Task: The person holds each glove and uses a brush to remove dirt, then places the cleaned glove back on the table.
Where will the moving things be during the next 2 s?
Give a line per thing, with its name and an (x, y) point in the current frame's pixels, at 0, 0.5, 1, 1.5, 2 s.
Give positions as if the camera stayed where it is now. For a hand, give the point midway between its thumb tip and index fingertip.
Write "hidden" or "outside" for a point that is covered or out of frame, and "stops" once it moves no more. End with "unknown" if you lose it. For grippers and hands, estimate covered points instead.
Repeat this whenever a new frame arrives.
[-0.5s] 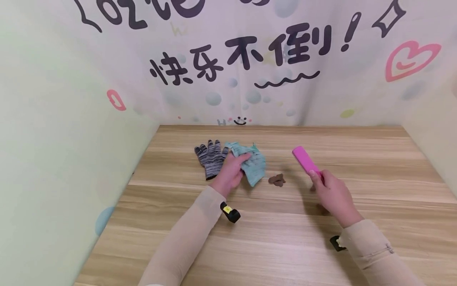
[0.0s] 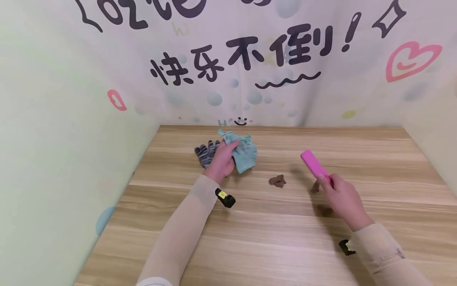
light teal glove: (243, 152) (248, 154) (252, 157) stops
pink brush: (316, 168) (326, 167) (334, 169) (333, 170) (336, 172)
left hand: (237, 137) (243, 138) (246, 143) (246, 150) (246, 153)
right hand: (320, 181) (329, 182) (337, 183) (335, 184) (340, 186)

